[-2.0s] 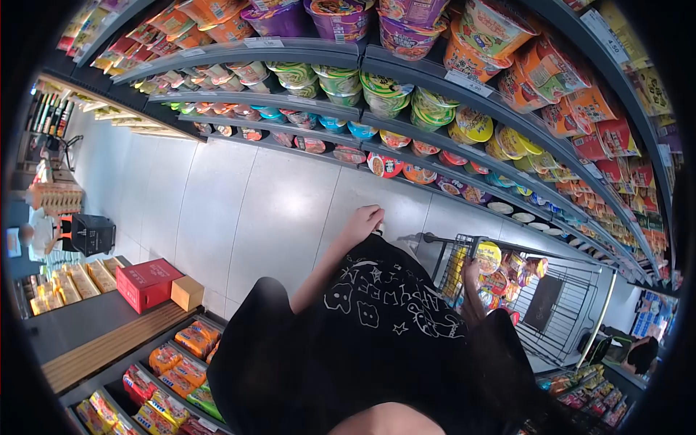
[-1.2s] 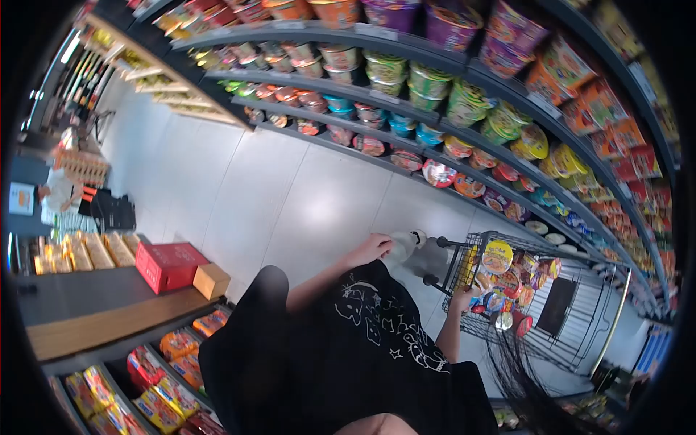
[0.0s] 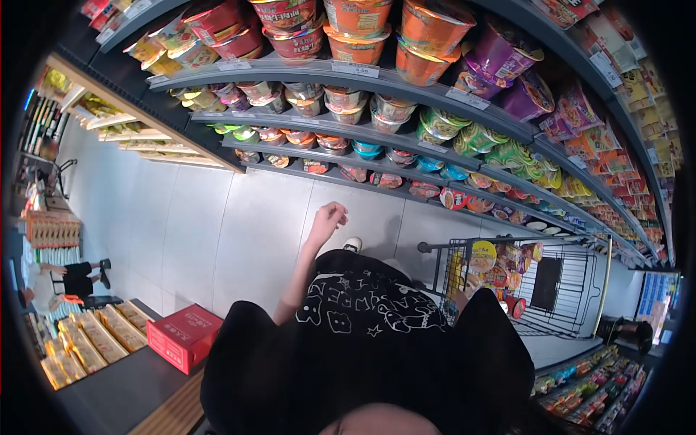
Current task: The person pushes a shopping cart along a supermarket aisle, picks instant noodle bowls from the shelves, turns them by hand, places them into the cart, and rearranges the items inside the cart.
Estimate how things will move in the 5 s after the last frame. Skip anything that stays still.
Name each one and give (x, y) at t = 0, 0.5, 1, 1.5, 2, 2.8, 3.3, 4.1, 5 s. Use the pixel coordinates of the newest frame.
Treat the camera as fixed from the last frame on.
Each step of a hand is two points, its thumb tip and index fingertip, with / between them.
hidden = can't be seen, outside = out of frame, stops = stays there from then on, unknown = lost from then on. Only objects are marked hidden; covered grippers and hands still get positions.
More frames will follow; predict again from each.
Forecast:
black wire shopping cart: (524, 285) (509, 281) stops
orange and dark green noodle bowl: (345, 98) (348, 102) (344, 108) (361, 186) (380, 196) (381, 199) (381, 201) (382, 205) (374, 216)
left hand: (342, 208)/(346, 213) (332, 86)/(331, 98) (333, 93)/(331, 105) (326, 175)/(319, 197) (347, 197)/(340, 151) unknown
right hand: (462, 291)/(464, 298) (434, 285)/(441, 286) (427, 231)/(441, 219) (370, 209)/(400, 158) (420, 193)/(398, 181) unknown

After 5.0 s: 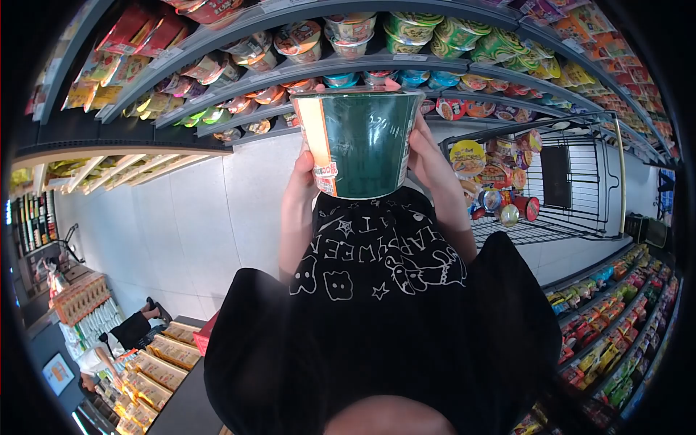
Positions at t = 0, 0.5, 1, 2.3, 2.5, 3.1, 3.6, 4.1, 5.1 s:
orange and dark green noodle bowl: (358, 144) (366, 131) (376, 105) (508, 189) (510, 217) (489, 162) (466, 159) (466, 157) (484, 157)
red noodle bowl with yellow-rimmed lid: hidden hidden hidden (497, 177) (497, 177) (497, 177) (497, 177) (498, 165) (489, 198)
left hand: (301, 155)/(323, 111) (349, 153)/(308, 90) (375, 156)/(311, 119) (495, 222)/(501, 152) (498, 242)/(525, 190) (482, 193)/(483, 171) (459, 187)/(458, 165) (472, 173)/(468, 186) (476, 165)/(474, 166)
right hand: (407, 127)/(395, 90) (402, 118)/(412, 82) (449, 119)/(426, 77) (517, 192)/(504, 182) (512, 223)/(501, 211) (492, 168)/(497, 166) (479, 162)/(485, 162) (485, 160)/(489, 145) (480, 177)/(478, 165)

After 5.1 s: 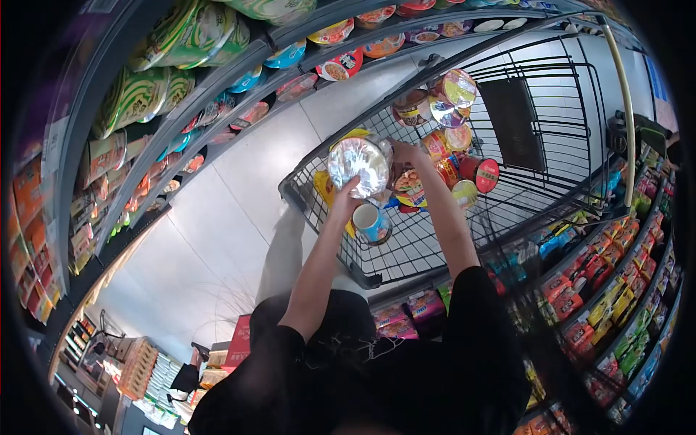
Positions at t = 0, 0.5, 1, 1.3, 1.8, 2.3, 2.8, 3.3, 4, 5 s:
black wire shopping cart: (457, 158) (457, 158) (457, 158) (457, 158) (457, 158) (457, 158) (457, 158) (473, 162) (458, 167) (318, 249)
orange and dark green noodle bowl: (359, 167) (363, 165) (382, 150) (384, 148) (403, 140) stops
red noodle bowl with yellow-rimmed lid: (411, 187) (427, 183) (436, 172) (425, 164) (422, 179) (405, 201) (410, 201) (377, 185) (381, 113) (381, 113)
left hand: (356, 178)/(361, 170) (359, 177)/(360, 171) (365, 159)/(368, 152) (377, 157)/(362, 146) (393, 147)/(376, 132) (354, 179)/(349, 160) (356, 197)/(356, 191) (345, 219)/(339, 210) (335, 242)/(337, 232) (237, 279)/(247, 270)
right hand: (386, 168)/(385, 146) (383, 163)/(386, 159) (402, 167)/(410, 146) (422, 179)/(426, 146) (434, 187)/(444, 166) (419, 215)/(417, 207) (415, 217)/(414, 211) (388, 197)/(386, 193) (343, 233)/(344, 227) (246, 285)/(251, 278)

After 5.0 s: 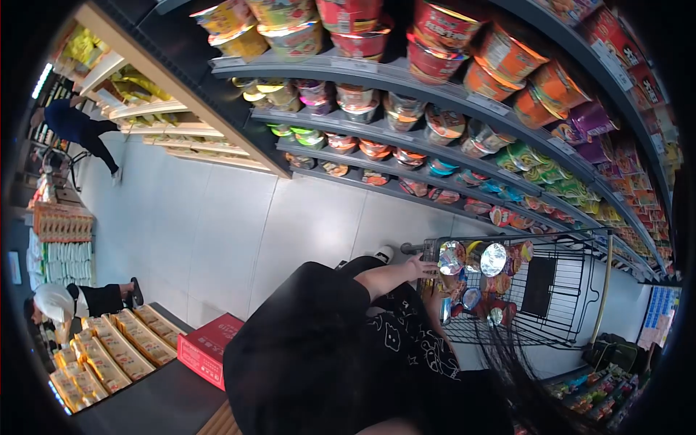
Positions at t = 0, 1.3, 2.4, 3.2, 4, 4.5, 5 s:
black wire shopping cart: (517, 285) (446, 266) (451, 263) stops
small purple noodle cup: (312, 90) (312, 90) (252, 121) (258, 120) (248, 120) (260, 127) (268, 128)
left hand: (416, 280)/(432, 279) (252, 193)/(259, 180) (237, 152)/(242, 107) (238, 157)/(252, 104) (243, 146)/(245, 89) (246, 155)/(248, 84) (253, 151)/(260, 86)
right hand: (425, 288)/(430, 287) (337, 223)/(344, 216) (268, 127)/(266, 138) (253, 153)/(292, 117) (271, 133)/(306, 105) (295, 146)/(302, 122) (308, 150)/(307, 127)

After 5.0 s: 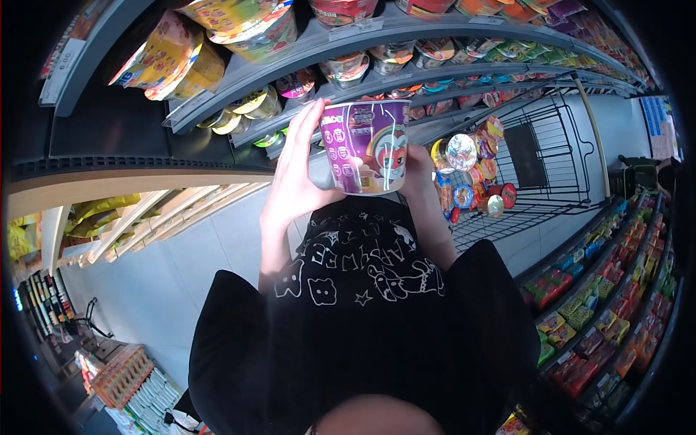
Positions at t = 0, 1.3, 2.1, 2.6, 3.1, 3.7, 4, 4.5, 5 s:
black wire shopping cart: (509, 163) (509, 163) (509, 163) (509, 163) (509, 163) (509, 163) (509, 163) (501, 175) (504, 187)
small purple noodle cup: (367, 147) (468, 193) (509, 149) (506, 150) (500, 176) (509, 168) stops
left hand: (346, 183)/(318, 100) (447, 222)/(467, 165) (409, 168)/(407, 154) (406, 171)/(405, 156) (406, 187)/(405, 172) (406, 201)/(400, 184) (397, 223)/(387, 207) (417, 238)/(413, 227) (417, 229)/(405, 213)
right hand: (412, 146)/(374, 121) (469, 201)/(460, 201) (510, 152)/(507, 155) (500, 153)/(495, 151) (497, 182)/(495, 182) (449, 189)/(452, 186) (410, 211)/(418, 197) (430, 241)/(433, 240) (431, 256)/(435, 250)

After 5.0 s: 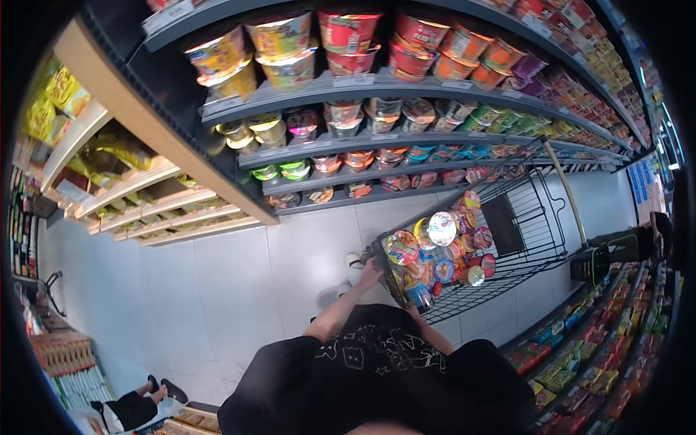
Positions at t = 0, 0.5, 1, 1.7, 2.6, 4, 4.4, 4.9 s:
black wire shopping cart: (473, 241) (491, 237) (516, 221) (524, 216) (536, 201) (568, 171) stops
bright green and yellow noodle bowl: (457, 113) (457, 113) (457, 113) (457, 113) (457, 113) (488, 125) (496, 164) (486, 167)
left hand: (385, 273)/(376, 258) (415, 272)/(399, 255) (446, 236)/(442, 211) (455, 243)/(456, 221) (450, 208)/(449, 212) (485, 172)/(480, 164) (522, 166)/(501, 134) (502, 156)/(488, 152)
right hand: (398, 308)/(403, 304) (417, 302)/(421, 303) (448, 272)/(449, 276) (464, 253)/(465, 257) (488, 232)/(487, 239) (513, 119)/(514, 127) (534, 151)/(536, 159) (527, 149)/(514, 146)

